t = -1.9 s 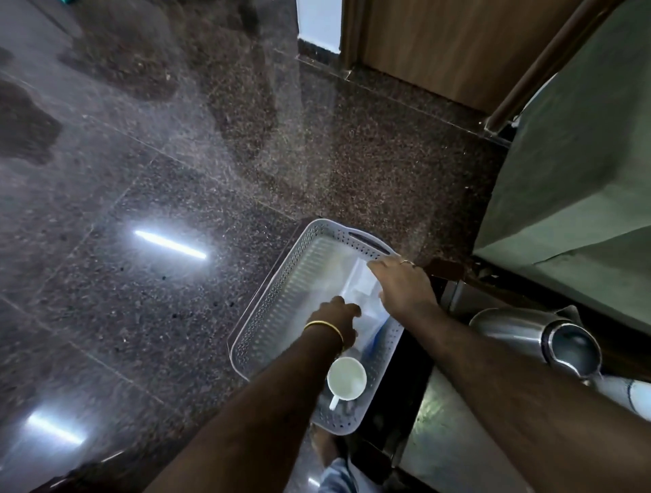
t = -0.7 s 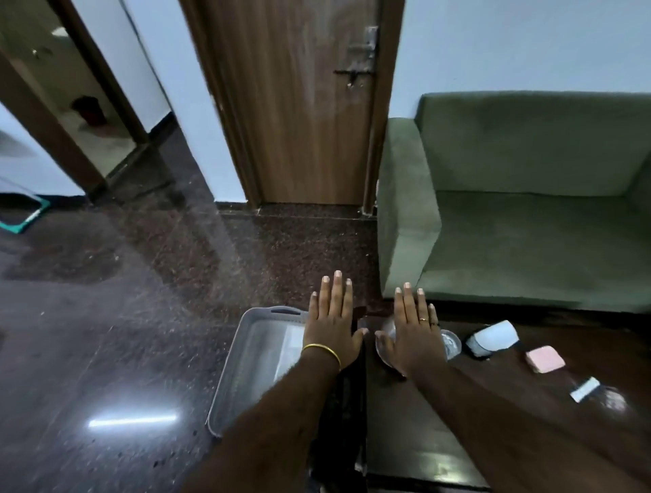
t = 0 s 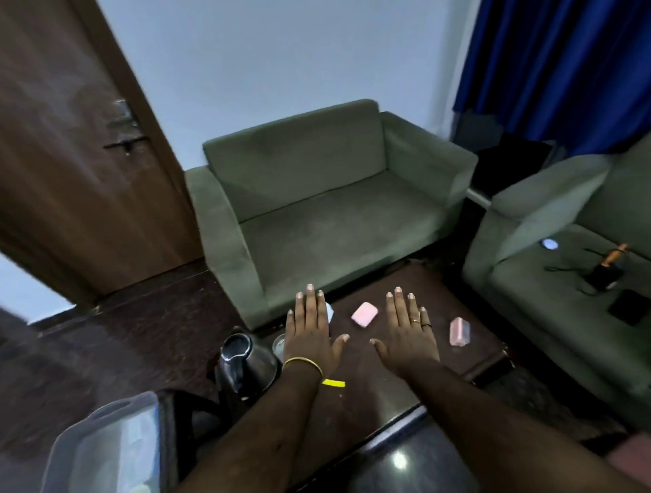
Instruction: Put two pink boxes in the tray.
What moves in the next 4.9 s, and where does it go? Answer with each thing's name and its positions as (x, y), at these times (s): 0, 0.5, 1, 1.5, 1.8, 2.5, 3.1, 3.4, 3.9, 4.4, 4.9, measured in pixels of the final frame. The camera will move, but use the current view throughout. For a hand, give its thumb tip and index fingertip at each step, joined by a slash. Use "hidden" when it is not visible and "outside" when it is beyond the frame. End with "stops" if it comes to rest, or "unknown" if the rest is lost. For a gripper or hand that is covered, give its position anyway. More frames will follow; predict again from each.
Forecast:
pink box: (364, 314) (364, 314) (364, 314) (364, 314) (370, 314) (373, 317) (354, 300) (326, 309) (195, 401) (59, 475) outside
pink box: (460, 331) (460, 331) (460, 331) (460, 331) (440, 329) (420, 329) (398, 305) (377, 305) (259, 371) (160, 420) (97, 446)
left hand: (346, 334)/(317, 292) (393, 328)/(381, 283) (379, 307)/(376, 269) (374, 325)/(372, 300) (378, 326)/(371, 303) (382, 323)/(371, 306) (369, 305)/(348, 289) (346, 317)/(320, 297) (214, 414)/(184, 389) (81, 486)/(41, 465) outside
right hand: (371, 340)/(394, 294) (436, 341)/(467, 304) (432, 316)/(455, 293) (446, 329)/(466, 318) (440, 327)/(454, 324) (410, 328)/(428, 317) (388, 309)/(407, 296) (366, 315)/(388, 294) (238, 397)/(269, 358) (132, 456)/(168, 400) (59, 479)/(102, 426)

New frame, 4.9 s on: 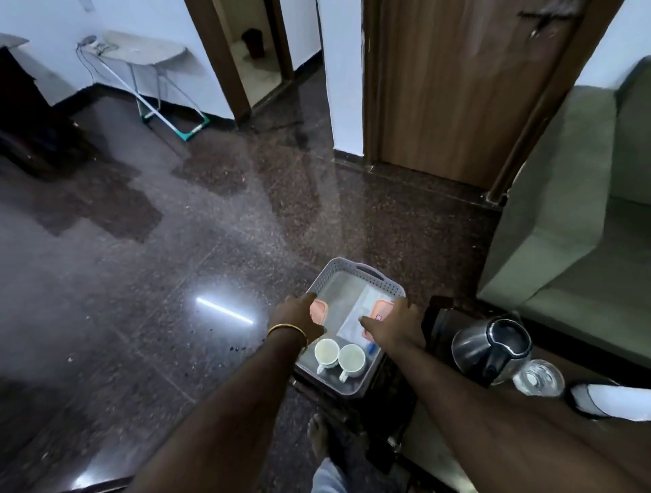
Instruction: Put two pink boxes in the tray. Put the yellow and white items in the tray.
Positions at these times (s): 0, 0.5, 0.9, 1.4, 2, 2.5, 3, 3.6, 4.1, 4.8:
pink box: (317, 312) (314, 312) (308, 325) (307, 326) (305, 335) stops
pink box: (380, 313) (341, 290) (321, 298) (317, 305) (320, 309) stops
yellow sachet: (551, 460) (551, 460) (551, 460) (551, 460) (551, 460) (551, 460) (551, 460) (551, 460) (562, 451) (577, 476)
left hand: (329, 332)/(315, 296) (311, 322)/(311, 303) (307, 346)/(299, 325) (313, 336)/(302, 312) (373, 326)/(355, 289) (493, 364)/(476, 309) (579, 464)/(569, 398) (583, 474)/(553, 456) (586, 455)/(566, 437) (593, 478)/(595, 474)
right hand: (358, 318)/(394, 304) (326, 291)/(349, 284) (309, 299)/(330, 291) (315, 307)/(330, 293) (384, 318)/(409, 285) (512, 375)/(558, 347) outside outside outside outside

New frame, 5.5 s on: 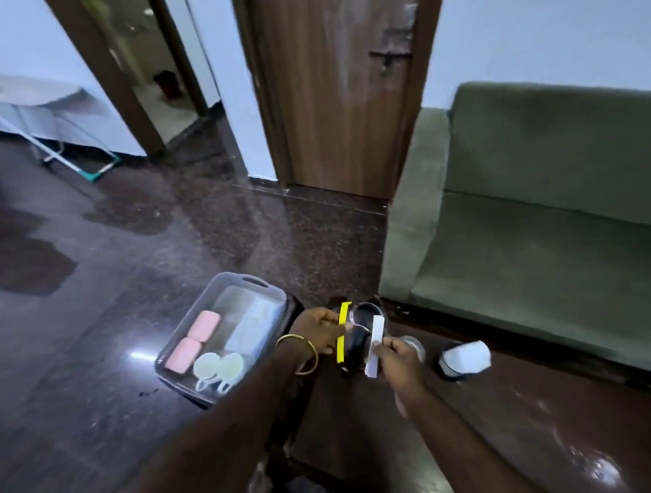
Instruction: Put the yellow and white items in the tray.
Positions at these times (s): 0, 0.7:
yellow sachet: (342, 331) (227, 290)
white sachet: (374, 346) (237, 302)
left hand: (351, 329)/(343, 328) (222, 290)/(224, 285)
right hand: (375, 349)/(375, 358) (237, 302)/(237, 304)

